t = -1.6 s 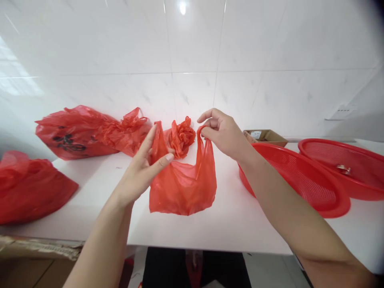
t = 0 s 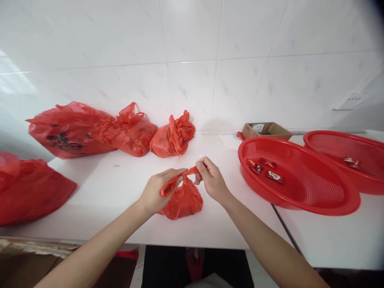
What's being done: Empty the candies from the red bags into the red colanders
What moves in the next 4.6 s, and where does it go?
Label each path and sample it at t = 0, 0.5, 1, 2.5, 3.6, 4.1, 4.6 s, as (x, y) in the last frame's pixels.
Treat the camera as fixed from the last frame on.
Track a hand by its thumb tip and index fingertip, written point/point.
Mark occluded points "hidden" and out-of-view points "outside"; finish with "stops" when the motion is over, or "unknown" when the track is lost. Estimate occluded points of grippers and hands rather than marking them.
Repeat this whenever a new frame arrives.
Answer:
small red plastic bag: (182, 200) (176, 189) (181, 183) (182, 178) hidden (103, 173) (103, 173)
bundle of red plastic bags: (173, 137) (173, 137) (173, 137) (173, 137) (173, 137) (173, 138) (202, 143)
left hand: (181, 179)/(188, 172) (157, 183)/(158, 191) (169, 171)/(171, 176) (162, 172)/(160, 179) unknown
right hand: (197, 162)/(198, 171) (211, 163)/(210, 169) (195, 164)/(194, 167) (215, 162)/(214, 164) (194, 162)/(195, 159) (182, 154)/(182, 158) (200, 147)/(205, 141)

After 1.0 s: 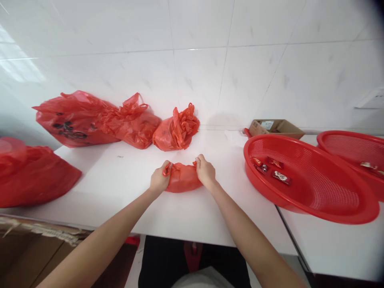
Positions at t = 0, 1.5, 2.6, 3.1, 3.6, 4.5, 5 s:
small red plastic bag: (182, 178) (184, 173) hidden (107, 163) stops
bundle of red plastic bags: (176, 130) (176, 130) (176, 130) (176, 132) (206, 138) (188, 129) (187, 132)
left hand: (171, 164)/(172, 170) (164, 165)/(162, 172) unknown
right hand: (198, 159)/(196, 162) (219, 158)/(217, 161) (197, 157)/(198, 154) (185, 149)/(185, 152) (204, 142)/(209, 137) (205, 146)/(204, 146) (199, 137)/(201, 137)

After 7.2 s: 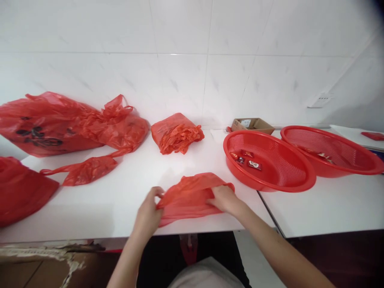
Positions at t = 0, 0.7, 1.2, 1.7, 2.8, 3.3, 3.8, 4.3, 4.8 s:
small red plastic bag: (192, 198) (205, 204) (213, 214) (211, 196) (208, 197) (207, 197) (206, 199) stops
bunch of small red and dark wrapped candies: (238, 158) (240, 154) (242, 152) (208, 194) (202, 195) stops
pair of red wrapped candies, one with a white label: (252, 162) (252, 162) (252, 162) (252, 162) hidden (252, 168) (256, 174) (261, 181) (261, 180)
left hand: (160, 210)/(164, 195) (173, 202)/(176, 193) (176, 195)/(175, 184) (188, 191)/(178, 176) (177, 198)/(164, 182) (172, 199)/(158, 185) (171, 197)/(157, 187) (176, 200)/(162, 188) (174, 203)/(160, 191)

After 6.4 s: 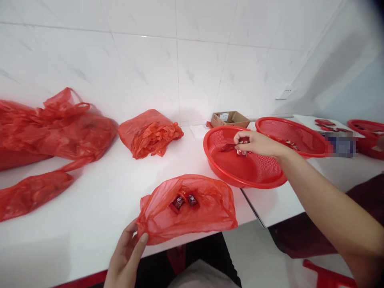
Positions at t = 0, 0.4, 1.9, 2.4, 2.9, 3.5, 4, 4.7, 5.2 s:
small red plastic bag: (188, 209) (189, 211) (146, 220) (151, 173) (151, 202) (144, 199) (160, 192) (162, 180) (168, 180)
pair of red wrapped candies, one with a white label: (238, 146) (188, 205) hidden hidden hidden hidden hidden hidden hidden
left hand: (148, 230)/(145, 218) (149, 222)/(154, 211) outside (122, 152)/(118, 109) (149, 142)/(144, 158) (145, 150)/(146, 167) (140, 177)/(155, 169) (137, 168)/(143, 173) (151, 170)/(153, 171)
right hand: (235, 150)/(237, 147) (187, 190)/(189, 188) unknown

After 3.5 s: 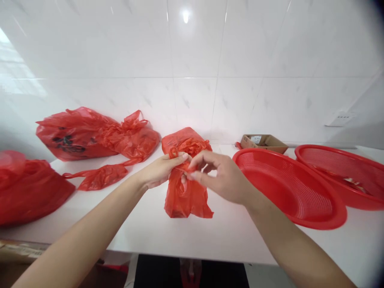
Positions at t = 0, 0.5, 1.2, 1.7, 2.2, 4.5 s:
left hand: (190, 157)/(189, 170) (180, 178)/(192, 173) (174, 172)/(177, 178) (182, 177)/(183, 178) (180, 179)/(181, 180) unknown
right hand: (195, 170)/(193, 168) (192, 170)/(186, 167) (201, 168)/(203, 172) (204, 175)/(207, 176) (208, 175)/(209, 175) (213, 174)/(215, 173)

